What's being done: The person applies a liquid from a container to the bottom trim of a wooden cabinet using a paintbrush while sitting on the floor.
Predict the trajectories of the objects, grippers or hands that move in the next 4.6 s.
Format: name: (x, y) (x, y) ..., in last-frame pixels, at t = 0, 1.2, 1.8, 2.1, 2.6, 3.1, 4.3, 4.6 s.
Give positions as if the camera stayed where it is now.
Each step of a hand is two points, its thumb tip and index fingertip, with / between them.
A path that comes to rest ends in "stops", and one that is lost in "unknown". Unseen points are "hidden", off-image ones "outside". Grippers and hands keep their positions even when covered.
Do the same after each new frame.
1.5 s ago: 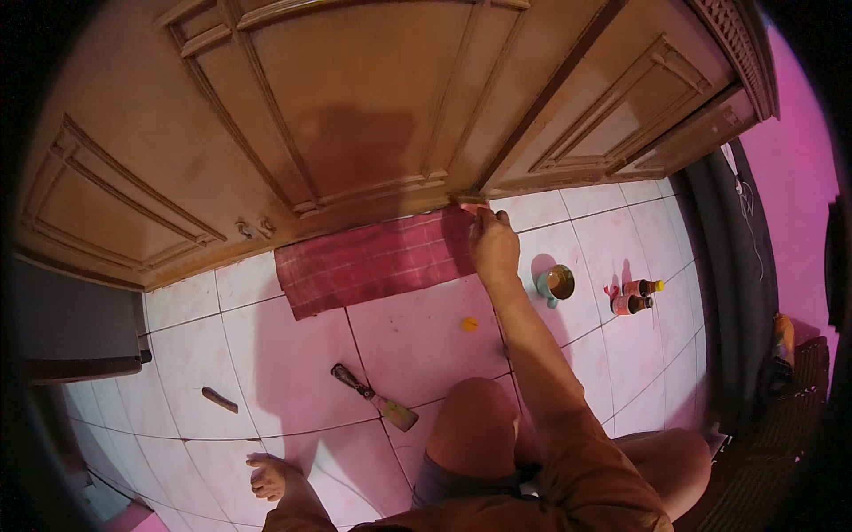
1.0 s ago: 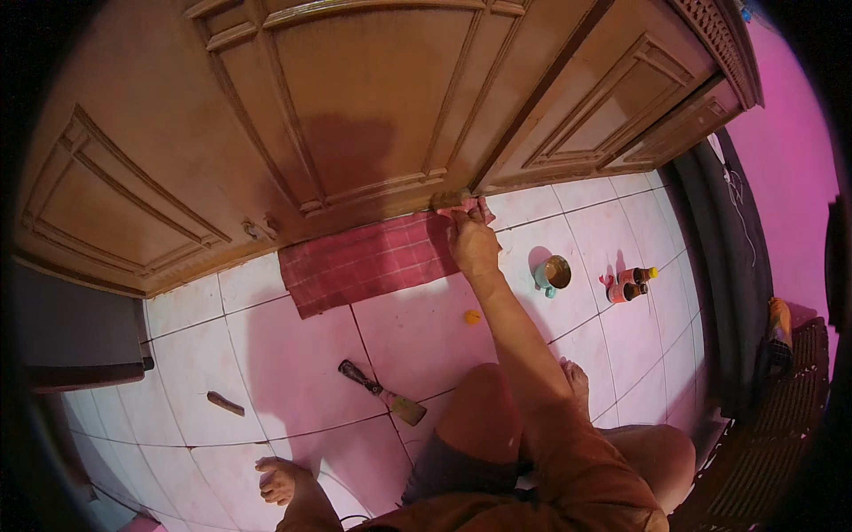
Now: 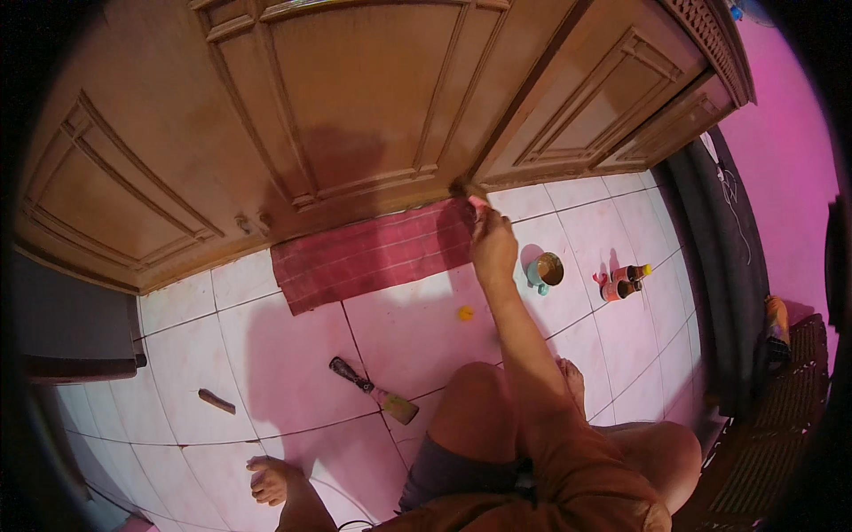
paintbrush with pink handle: (475, 201) (442, 221) (366, 242) (443, 215) (310, 256) (408, 261) (583, 213) (525, 249)
left hand: (253, 454)/(258, 473) (256, 459)/(261, 477) (256, 456)/(260, 473) (256, 457)/(260, 475) (259, 468)/(266, 488) (260, 460)/(268, 483) (195, 414)/(198, 393) (364, 275)/(353, 263)
right hand: (481, 217)/(486, 208) (444, 238)/(449, 222) (379, 259)/(379, 245) (443, 232)/(446, 216) (331, 265)/(326, 252) (430, 282)/(427, 270) (596, 237)/(586, 231) (534, 272)/(531, 265)

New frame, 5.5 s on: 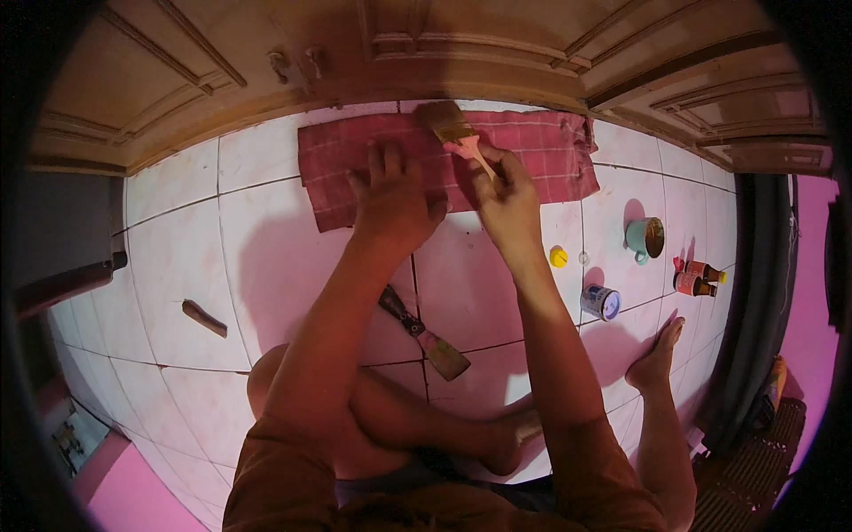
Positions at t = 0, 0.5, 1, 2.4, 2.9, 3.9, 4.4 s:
paintbrush with pink handle: (459, 141) (536, 131) (496, 121) (388, 130) (410, 131) (560, 139) (618, 154)
left hand: (440, 203)/(409, 160) (451, 205)/(410, 153) (445, 204)/(404, 158) (370, 168)/(344, 199) (382, 174)/(352, 204) (458, 205)/(442, 170) (475, 209)/(461, 165)
right hand: (474, 167)/(479, 159) (543, 149)/(549, 144) (505, 141)/(511, 127) (419, 157)/(417, 139) (428, 157)/(432, 141) (573, 159)/(575, 156) (614, 164)/(617, 170)

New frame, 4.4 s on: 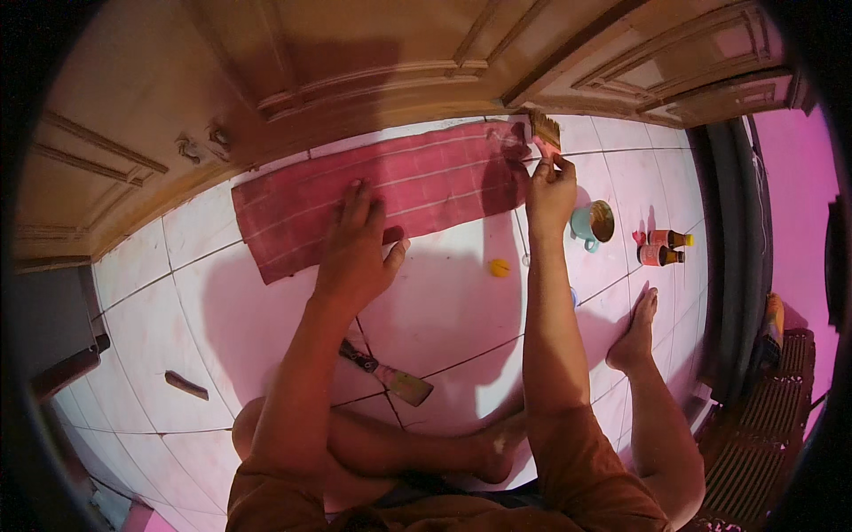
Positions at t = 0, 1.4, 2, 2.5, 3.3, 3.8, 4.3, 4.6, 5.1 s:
paintbrush with pink handle: (546, 145) (425, 149) (380, 157) (335, 195) (200, 213) (310, 176) (190, 217) (276, 184) (140, 242)
left hand: (401, 240)/(380, 199) (401, 248)/(386, 203) (395, 246)/(380, 207) (304, 335)/(307, 342) (144, 412)/(155, 431) stops
right hand: (543, 157)/(548, 161) (443, 171)/(445, 161) (398, 180)/(400, 163) (354, 220)/(355, 201) (210, 226)/(215, 210) (307, 184)/(314, 177) (196, 225)/(201, 215) (266, 200)/(290, 189) (147, 251)/(151, 237)

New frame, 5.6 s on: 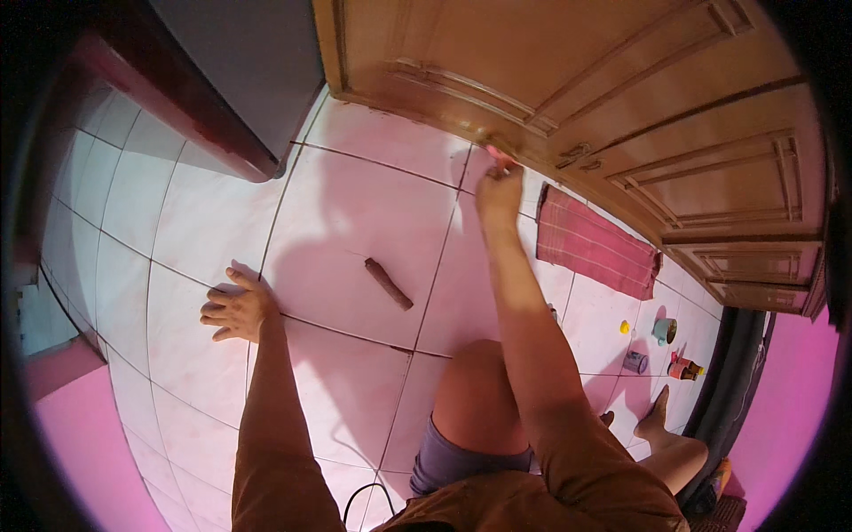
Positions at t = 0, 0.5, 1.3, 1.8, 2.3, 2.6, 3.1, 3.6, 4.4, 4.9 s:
paintbrush with pink handle: (497, 154) (458, 134) (482, 161) (493, 156) (459, 145) (493, 168) (545, 185) (488, 165) (535, 182) (575, 206)
right hand: (492, 171)/(495, 155) (460, 156)/(454, 151) (486, 177)/(486, 171) (495, 175)/(500, 169) (469, 157)/(468, 155) (498, 188)/(497, 182) (551, 195)/(548, 195) (494, 182)/(488, 178) (538, 187)/(536, 182) (576, 217)/(571, 207)

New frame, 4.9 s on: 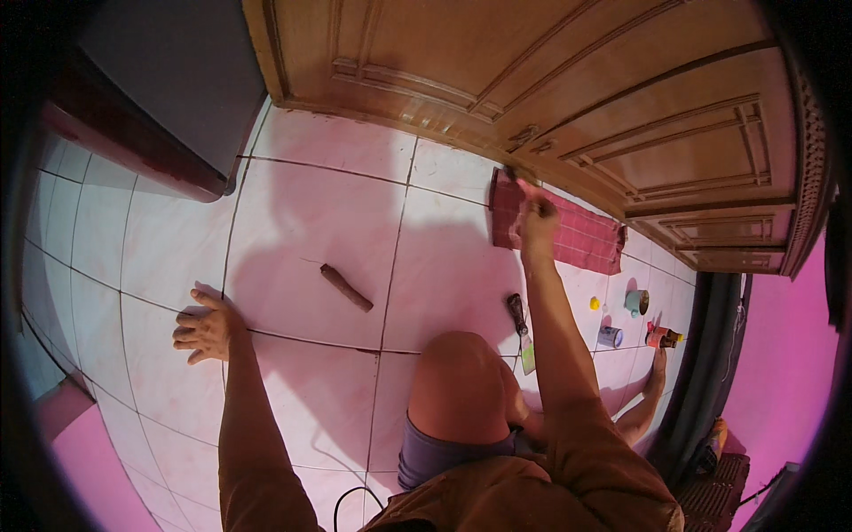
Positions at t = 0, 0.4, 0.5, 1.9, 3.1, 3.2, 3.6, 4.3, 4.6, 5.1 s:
paintbrush with pink handle: (526, 188) (485, 162) (427, 152) (313, 120) (551, 193) (581, 207) (644, 257) (698, 292) (693, 279) (709, 288)
left hand: (197, 290)/(186, 318) (196, 291)/(183, 320) (197, 294)/(185, 322) (199, 290)/(185, 320) (188, 293)/(176, 324) (194, 286)/(180, 317) (198, 311)/(184, 328) (313, 353)/(294, 363) (294, 365)/(282, 378) (252, 373)/(255, 376)
right hand: (528, 198)/(522, 189) (485, 175)/(482, 167) (428, 167)/(429, 160) (322, 135)/(326, 127) (559, 200)/(555, 203) (583, 210)/(578, 212) (649, 261)/(640, 264) (696, 294)/(705, 304) (700, 284)/(699, 288) (720, 299)/(717, 295)

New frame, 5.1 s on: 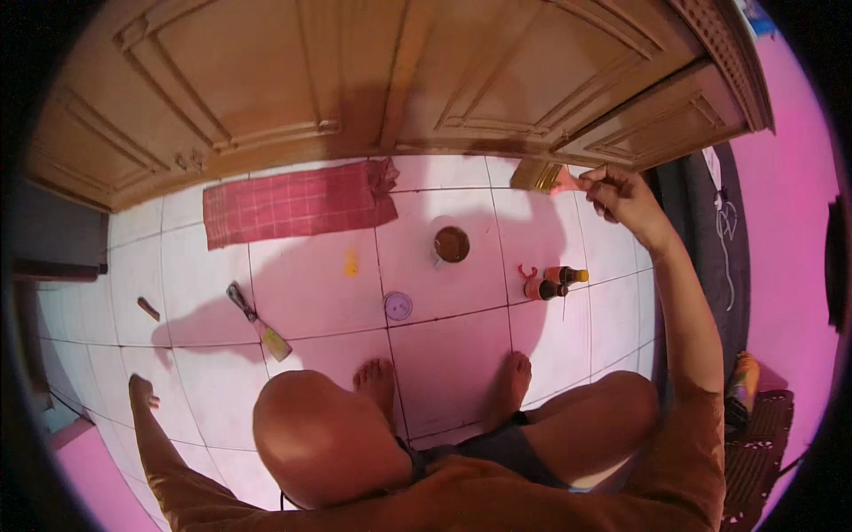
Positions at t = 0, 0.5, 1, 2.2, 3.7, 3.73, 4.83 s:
paintbrush with pink handle: (552, 178) (565, 204) (564, 197) (516, 218) (500, 229) (500, 229) (505, 221)
light teal mug: (450, 245) (450, 245) (450, 245) (464, 220) (478, 230) (478, 230) (462, 220)
left hand: (153, 381)/(159, 384) (346, 269)/(348, 254) (422, 280)/(406, 264) (442, 241)/(442, 244) (454, 252)/(452, 247) (454, 251)/(452, 247) (440, 242)/(440, 242)
right hand: (589, 189)/(584, 185) (594, 220)/(587, 215) (593, 215)/(585, 208) (542, 236)/(534, 221) (521, 235)/(519, 233) (521, 236)/(519, 233) (543, 217)/(535, 226)

